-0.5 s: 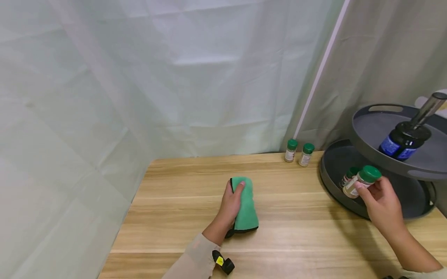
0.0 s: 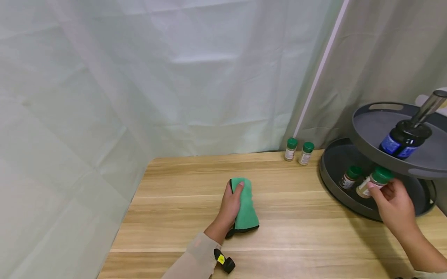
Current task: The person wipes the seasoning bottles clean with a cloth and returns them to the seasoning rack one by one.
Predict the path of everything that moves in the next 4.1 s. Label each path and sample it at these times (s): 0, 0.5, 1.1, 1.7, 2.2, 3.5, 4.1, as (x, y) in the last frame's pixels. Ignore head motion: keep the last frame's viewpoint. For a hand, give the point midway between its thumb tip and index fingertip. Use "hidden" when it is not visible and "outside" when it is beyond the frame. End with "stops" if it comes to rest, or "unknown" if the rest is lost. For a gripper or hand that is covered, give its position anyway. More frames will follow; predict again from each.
green-capped seasoning bottle: (374, 182) (374, 187) (368, 187) (355, 180) (351, 178) (343, 169) (340, 165)
green-capped seasoning bottle: (351, 177) (351, 177) (348, 174) (343, 167) (341, 165) (340, 156) (343, 151)
right hand: (367, 183) (367, 188) (360, 188) (349, 180) (345, 179) (337, 167) (340, 161)

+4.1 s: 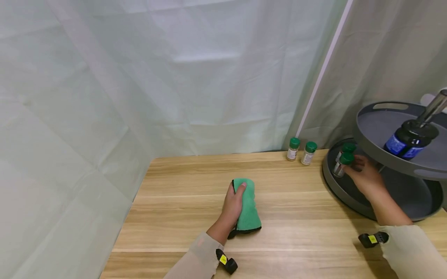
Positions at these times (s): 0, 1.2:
right hand: (343, 161) (311, 151)

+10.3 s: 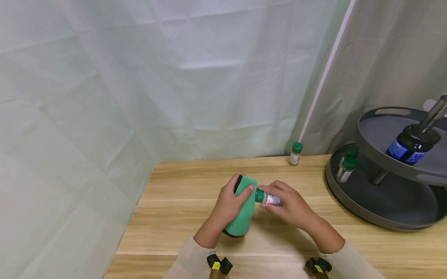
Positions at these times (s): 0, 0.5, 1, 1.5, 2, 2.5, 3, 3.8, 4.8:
green cloth with black trim: (244, 207) (243, 205) (248, 207) (249, 209) (255, 217) (260, 222) (254, 212) (261, 221) (260, 219)
green-capped seasoning bottle: (268, 198) (268, 194) (267, 201) (268, 200) (276, 193) (280, 188) (271, 195) (279, 187) (277, 190)
left hand: (245, 184) (240, 181) (243, 181) (247, 182) (258, 192) (263, 197) (250, 186) (263, 197) (259, 193)
right hand: (253, 198) (253, 193) (256, 194) (258, 193) (267, 184) (275, 178) (263, 185) (276, 177) (270, 180)

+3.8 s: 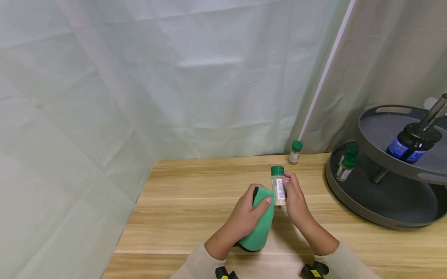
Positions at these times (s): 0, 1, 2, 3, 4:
green cloth with black trim: (260, 220) (259, 218) (255, 212) (259, 216) (261, 219)
green-capped seasoning bottle: (279, 186) (277, 189) (270, 194) (273, 192) (277, 190)
left hand: (263, 196) (259, 192) (249, 184) (254, 188) (260, 192)
right hand: (275, 176) (270, 179) (262, 184) (269, 180) (273, 176)

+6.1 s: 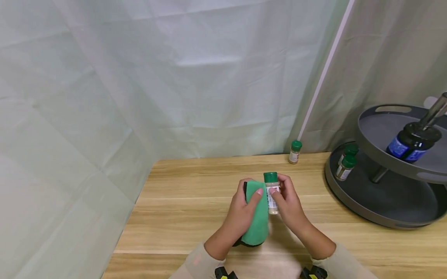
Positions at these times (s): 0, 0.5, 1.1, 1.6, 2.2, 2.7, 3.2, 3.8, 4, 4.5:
green-capped seasoning bottle: (272, 193) (275, 190) (270, 196) (278, 190) (269, 197) (275, 191) (279, 184) (285, 177) (284, 179) (280, 181)
left hand: (254, 188) (257, 190) (249, 185) (260, 193) (249, 184) (259, 191) (261, 193) (255, 189) (253, 187) (247, 183)
right hand: (264, 182) (272, 178) (261, 186) (275, 178) (261, 185) (268, 181) (273, 174) (278, 171) (277, 172) (270, 177)

